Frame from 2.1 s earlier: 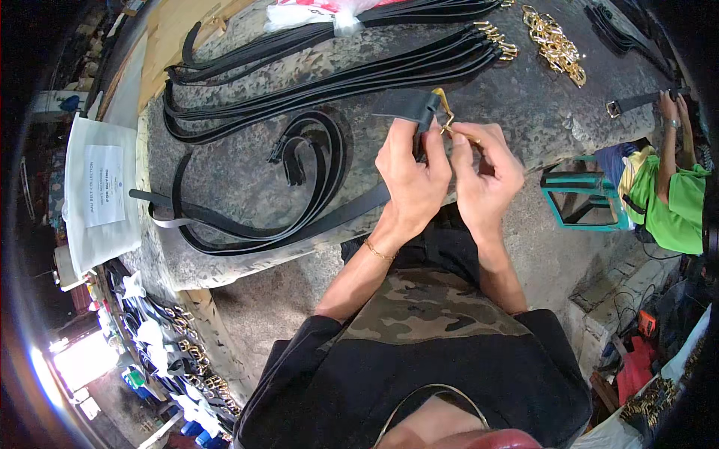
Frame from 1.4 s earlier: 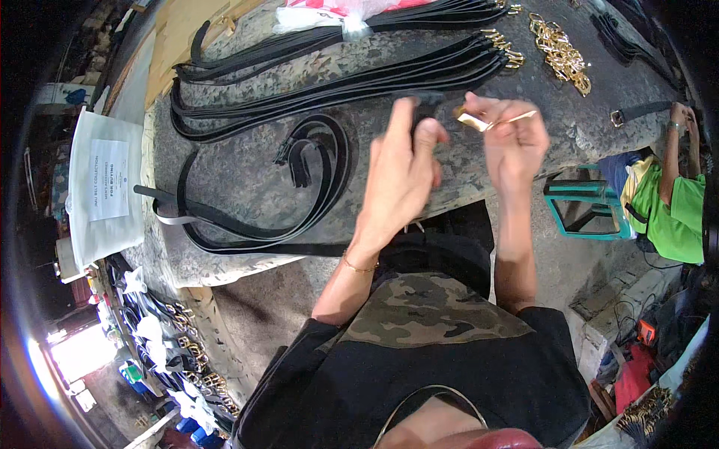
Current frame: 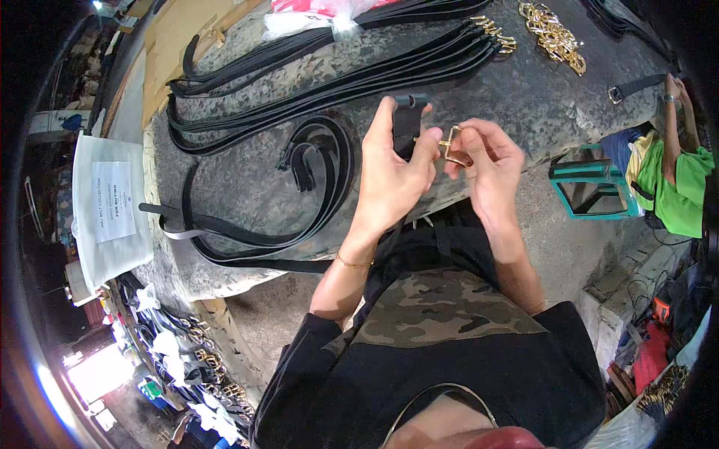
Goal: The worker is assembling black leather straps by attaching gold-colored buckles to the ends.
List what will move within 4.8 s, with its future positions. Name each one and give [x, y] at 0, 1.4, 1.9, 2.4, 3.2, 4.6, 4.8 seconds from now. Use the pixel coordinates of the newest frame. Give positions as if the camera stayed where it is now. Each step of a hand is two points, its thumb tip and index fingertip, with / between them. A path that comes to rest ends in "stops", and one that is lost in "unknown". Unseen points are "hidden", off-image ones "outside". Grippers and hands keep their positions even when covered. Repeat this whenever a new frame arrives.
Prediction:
gold buckle: [455, 146] hidden [468, 139] [455, 141] [459, 144] [447, 122] [450, 116]
black leather strap: [309, 266] [432, 164] [433, 174] [430, 166] [426, 172] [373, 219] [378, 218]
left hand: [440, 133]/[427, 109] [455, 160]/[467, 113] [434, 165]/[457, 170] [439, 156]/[442, 134] [439, 160]/[433, 172] [448, 143]/[443, 144] [450, 143]/[450, 131]
right hand: [473, 131]/[461, 124] [458, 158]/[450, 134] [486, 151]/[452, 137] [456, 152]/[438, 136] [460, 153]/[445, 138] [454, 113]/[439, 114] [468, 112]/[462, 104]

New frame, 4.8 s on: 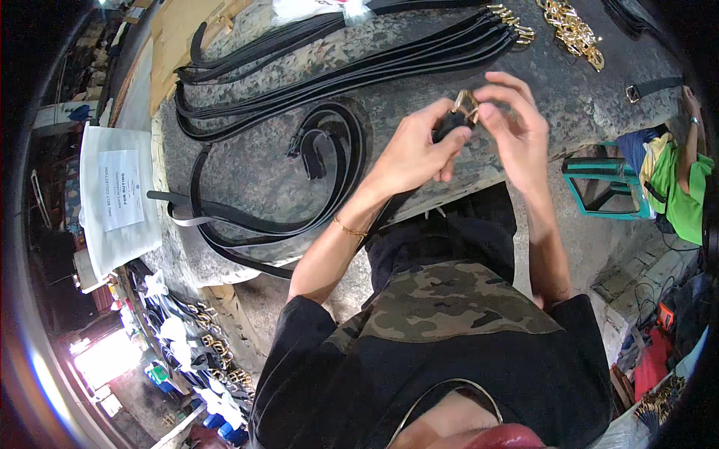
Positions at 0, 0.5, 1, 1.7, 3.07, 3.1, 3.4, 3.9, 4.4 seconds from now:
gold buckle: [466, 107] [485, 124] [496, 148] [492, 147] [495, 152] [495, 153] [492, 152] [562, 80] [547, 54]
black leather strap: [390, 209] [387, 205] [452, 162] [349, 197] [359, 193] [359, 194] [359, 191] [369, 196] [266, 129]
left hand: [466, 134]/[466, 122] [467, 146]/[468, 147] [467, 180]/[450, 173] [441, 185]/[434, 150] [469, 183]/[464, 144] [468, 184]/[464, 145] [470, 179]/[465, 139] [324, 234]/[321, 227] [158, 243]/[147, 236]
right hand: [485, 103]/[479, 95] [491, 109]/[488, 93] [472, 164]/[478, 150] [471, 147]/[475, 153] [481, 146]/[477, 145] [482, 146]/[478, 147] [483, 138]/[473, 142] [555, 96]/[546, 82] [548, 63]/[544, 53]

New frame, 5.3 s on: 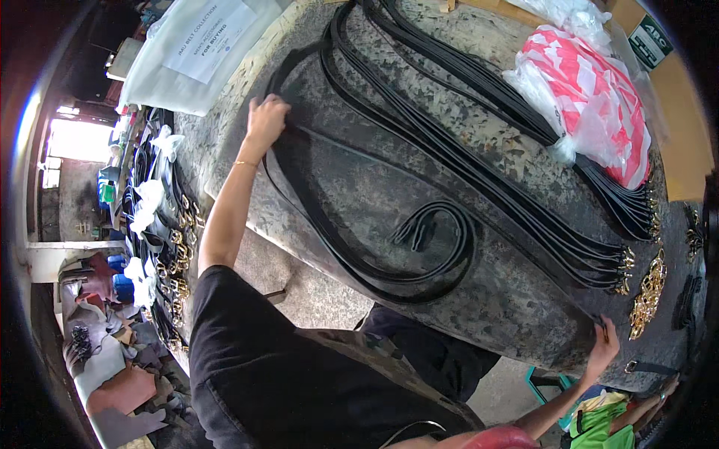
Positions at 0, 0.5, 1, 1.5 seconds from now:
gold buckle: [603, 324] [608, 311] [614, 296] [612, 314]
black leather strap: [433, 183] [478, 198] [487, 217] [456, 191]
left hand: [280, 117]/[288, 110] [302, 67]/[308, 62] [319, 109]/[324, 85] [405, 280]/[399, 264]
right hand: [604, 326]/[607, 316] [607, 296]/[614, 292] [611, 301]/[616, 295] [465, 233]/[462, 223]

